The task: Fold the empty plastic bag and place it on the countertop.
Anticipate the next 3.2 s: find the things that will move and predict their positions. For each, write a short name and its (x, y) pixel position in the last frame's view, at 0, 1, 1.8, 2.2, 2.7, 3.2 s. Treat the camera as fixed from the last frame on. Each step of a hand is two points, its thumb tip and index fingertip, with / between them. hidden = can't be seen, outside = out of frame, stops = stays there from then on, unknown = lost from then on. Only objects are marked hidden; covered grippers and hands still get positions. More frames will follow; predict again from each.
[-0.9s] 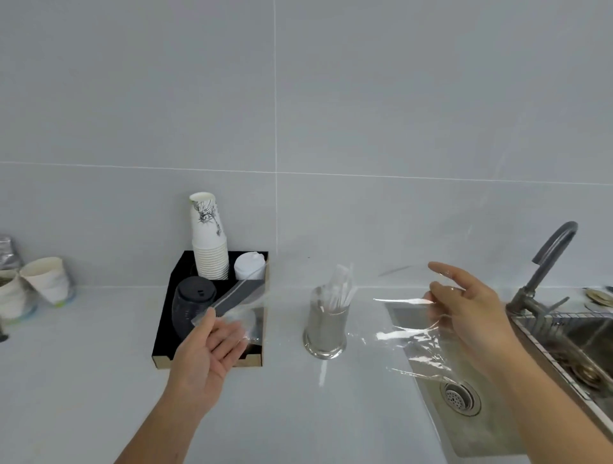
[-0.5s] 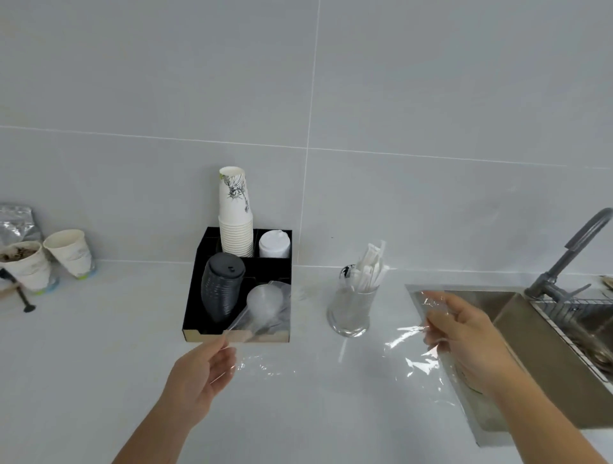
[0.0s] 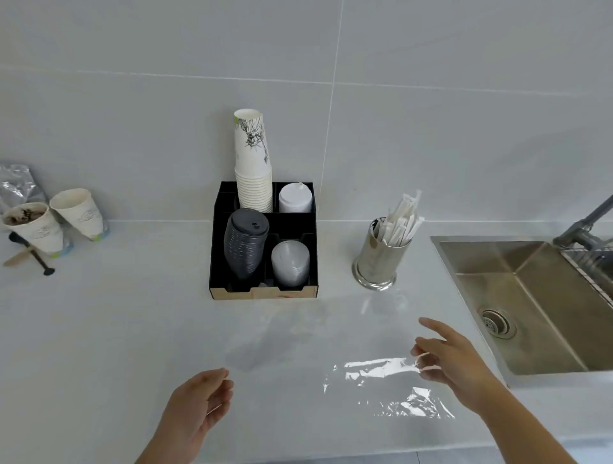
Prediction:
clear plastic bag: (328, 359) (290, 380) (294, 384) (293, 381) (278, 379) (280, 377)
left hand: (228, 373)/(231, 375) (203, 409)/(211, 368) (255, 382)/(256, 349) (248, 376)/(249, 345) (235, 380)/(236, 346) (238, 380)/(237, 346)
right hand: (418, 340)/(416, 320) (363, 386)/(366, 361) (362, 412)/(361, 386) (374, 398)/(369, 383) (328, 384)/(335, 366) (327, 388)/(333, 356)

